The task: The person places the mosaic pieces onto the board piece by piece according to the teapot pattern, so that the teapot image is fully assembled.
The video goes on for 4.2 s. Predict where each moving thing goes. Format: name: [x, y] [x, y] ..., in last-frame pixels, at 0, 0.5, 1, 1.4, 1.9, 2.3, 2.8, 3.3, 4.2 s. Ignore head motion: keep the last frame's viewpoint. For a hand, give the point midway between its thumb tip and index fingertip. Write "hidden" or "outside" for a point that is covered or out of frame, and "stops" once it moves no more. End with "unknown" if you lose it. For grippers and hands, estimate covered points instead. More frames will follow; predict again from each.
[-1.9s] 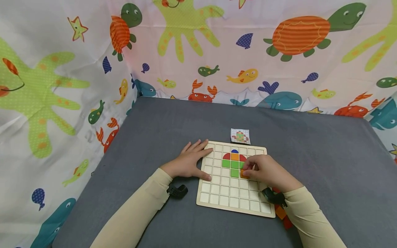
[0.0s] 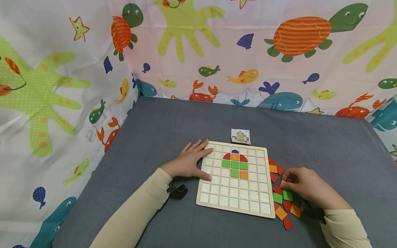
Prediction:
orange square tile: [283, 185] [272, 177] [238, 172] [225, 170] stops
right hand: [281, 184] [271, 178] [240, 172] [228, 170] [229, 172] [250, 166] [270, 166] [277, 174] [286, 194]

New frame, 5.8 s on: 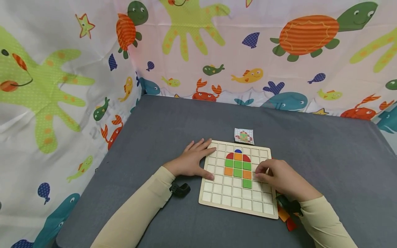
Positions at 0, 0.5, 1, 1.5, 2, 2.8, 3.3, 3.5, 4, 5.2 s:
orange square tile: [276, 169] [276, 169] [276, 171] [278, 170] [253, 176] [237, 182] stops
green square tile: [306, 193] [306, 193] [306, 193] [306, 193] [306, 193] [306, 193] [306, 193] [306, 193] [306, 193] [247, 178]
right hand: [255, 176] [272, 169] [274, 171] [276, 172] [253, 176] [236, 182] [259, 180] [273, 183] [306, 192] [248, 177]

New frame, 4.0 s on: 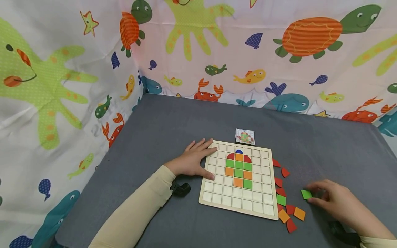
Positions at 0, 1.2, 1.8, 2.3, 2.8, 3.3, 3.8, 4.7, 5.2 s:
green square tile: [306, 194] [248, 178] [228, 181] stops
orange square tile: [300, 214] [300, 214] [300, 214] [300, 214] [300, 214] [300, 214] [301, 216] [263, 197] [248, 194]
right hand: [306, 194] [249, 177] [230, 180] [242, 183] [270, 189] [287, 201] [294, 210] [264, 196] [249, 193]

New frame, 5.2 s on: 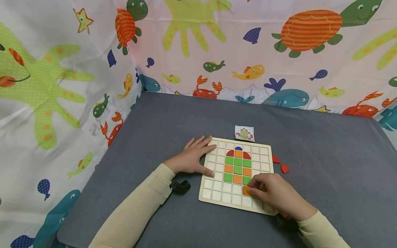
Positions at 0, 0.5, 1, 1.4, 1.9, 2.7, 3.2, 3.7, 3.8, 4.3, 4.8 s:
green square tile: [281, 197] [281, 197] [281, 195] [281, 197] [279, 195] [237, 187] stops
right hand: [248, 191] [266, 187] [280, 195] [279, 199] [280, 195] [239, 187] [241, 188] [272, 196] [275, 202] [283, 214] [284, 210]

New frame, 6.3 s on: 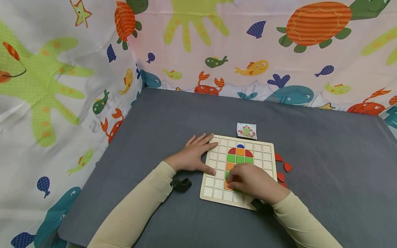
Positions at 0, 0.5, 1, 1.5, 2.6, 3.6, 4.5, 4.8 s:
red quarter-circle tile: [281, 177] [281, 178] [280, 178] [280, 177] [261, 163] stops
red quarter-circle tile: [283, 185] [283, 185] [283, 185] [283, 185] [283, 185] [283, 185] [278, 171] [270, 172]
right hand: [231, 185] [267, 175] [279, 181] [279, 177] [260, 163] [275, 177] [279, 173] [270, 171]

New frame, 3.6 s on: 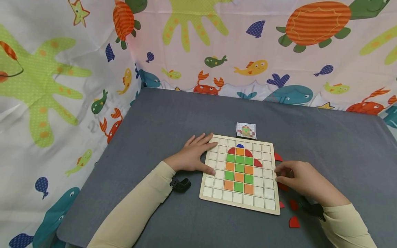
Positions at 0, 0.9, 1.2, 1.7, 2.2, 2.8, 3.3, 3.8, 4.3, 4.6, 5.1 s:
red quarter-circle tile: [282, 186] [278, 171] [269, 172] stops
red quarter-circle tile: hidden hidden hidden hidden [288, 166] [287, 171] [279, 179] [273, 183] [268, 182] stops
right hand: [274, 177] [278, 173] [270, 171] [270, 169] [287, 166] [286, 173] [279, 179] [274, 182] [270, 180] [270, 179] [278, 155]

